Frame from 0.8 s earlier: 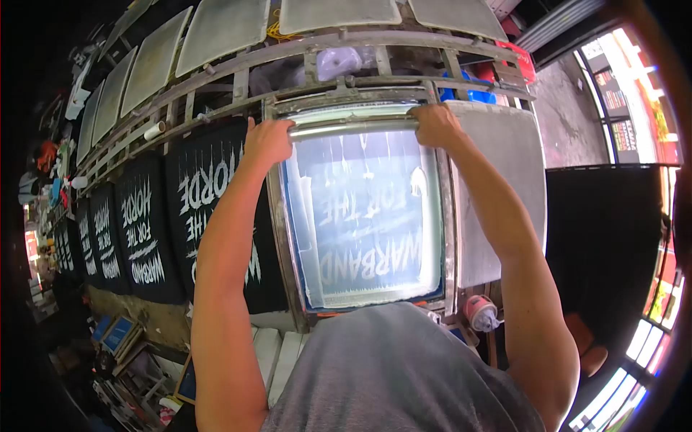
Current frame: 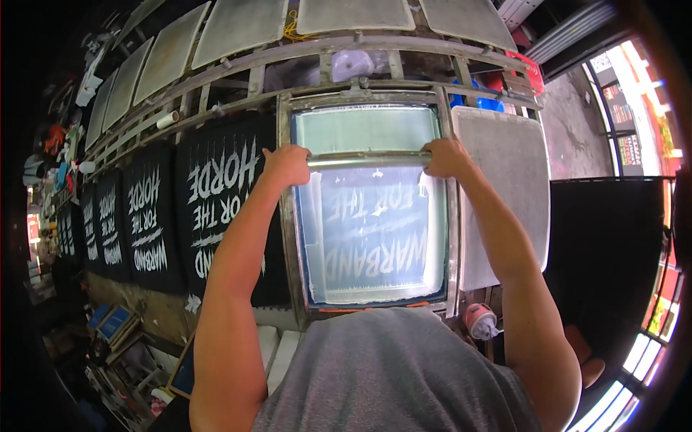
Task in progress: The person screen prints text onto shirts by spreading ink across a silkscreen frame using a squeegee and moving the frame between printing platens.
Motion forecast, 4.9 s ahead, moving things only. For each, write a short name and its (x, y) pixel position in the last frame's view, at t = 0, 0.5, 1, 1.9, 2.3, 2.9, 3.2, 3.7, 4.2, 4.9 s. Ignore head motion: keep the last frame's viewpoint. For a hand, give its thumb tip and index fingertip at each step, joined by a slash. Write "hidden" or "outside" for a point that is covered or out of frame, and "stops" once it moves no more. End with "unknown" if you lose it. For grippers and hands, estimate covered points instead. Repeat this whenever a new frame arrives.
metal-handled squeegee: (368, 161) (372, 244) (375, 303) (364, 132) (370, 202) (375, 302) (371, 237) (364, 127) (363, 105) (366, 136)
left hand: (296, 169)/(305, 153) (303, 255)/(311, 238) (311, 312)/(316, 299) (294, 142)/(303, 128) (298, 212)/(306, 199) (312, 312)/(317, 300) (301, 248)/(305, 236) (298, 134)/(306, 118) (297, 111)/(303, 101) (296, 144)/(303, 132)
right hand: (431, 165)/(424, 151) (437, 247)/(430, 230) (435, 303)/(427, 289) (430, 134)/(421, 123) (435, 205)/(425, 188) (432, 303)/(427, 286) (437, 242)/(430, 233) (428, 129)/(423, 115) (425, 105)/(424, 97) (430, 141)/(424, 127)

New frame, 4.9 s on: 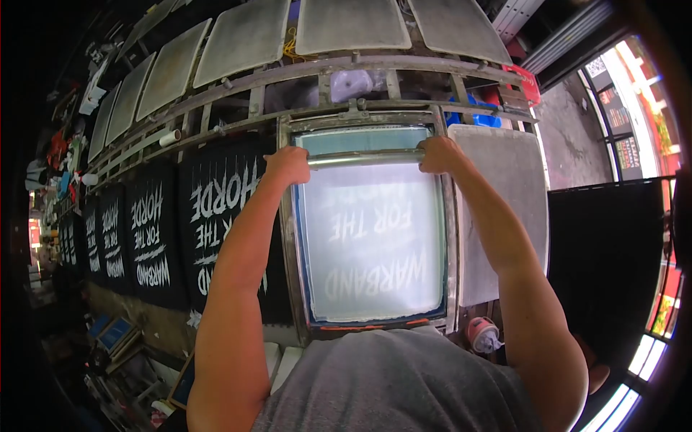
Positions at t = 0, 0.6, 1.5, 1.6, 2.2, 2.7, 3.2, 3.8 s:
metal-handled squeegee: (364, 158) (368, 210) (376, 294) (376, 302) (374, 294) stops
left hand: (296, 167)/(303, 155) (299, 218)/(308, 205) (312, 304)/(317, 289) (312, 311)/(318, 296) (320, 313)/(314, 288) (297, 331)/(309, 327) (298, 332)/(306, 326) (282, 307)/(301, 306)
right hand: (426, 162)/(420, 148) (434, 213)/(426, 198) (433, 295)/(428, 274) (432, 302)/(428, 282) (429, 294)/(433, 270) (457, 308)/(448, 306) (455, 308)/(447, 306) (468, 284)/(451, 285)

